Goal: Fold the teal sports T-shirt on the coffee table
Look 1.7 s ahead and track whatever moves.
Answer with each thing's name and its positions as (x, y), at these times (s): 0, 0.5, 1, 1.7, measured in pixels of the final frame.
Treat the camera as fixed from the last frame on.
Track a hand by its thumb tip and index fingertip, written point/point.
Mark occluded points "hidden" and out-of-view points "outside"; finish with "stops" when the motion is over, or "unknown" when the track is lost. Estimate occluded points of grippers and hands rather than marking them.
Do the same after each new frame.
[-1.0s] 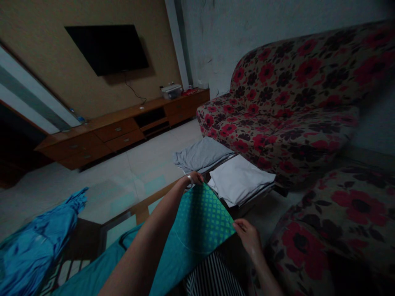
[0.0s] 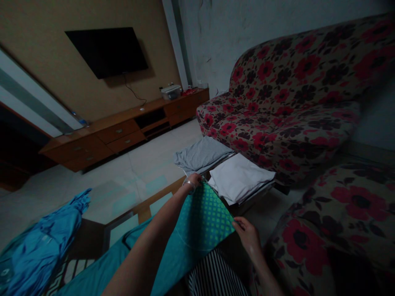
teal sports T-shirt with green dotted hem: (177, 242) (178, 242) (177, 243) (156, 258)
right hand: (233, 222)/(233, 221) (235, 221)/(235, 223) (234, 221)/(236, 215) (230, 233)/(229, 228)

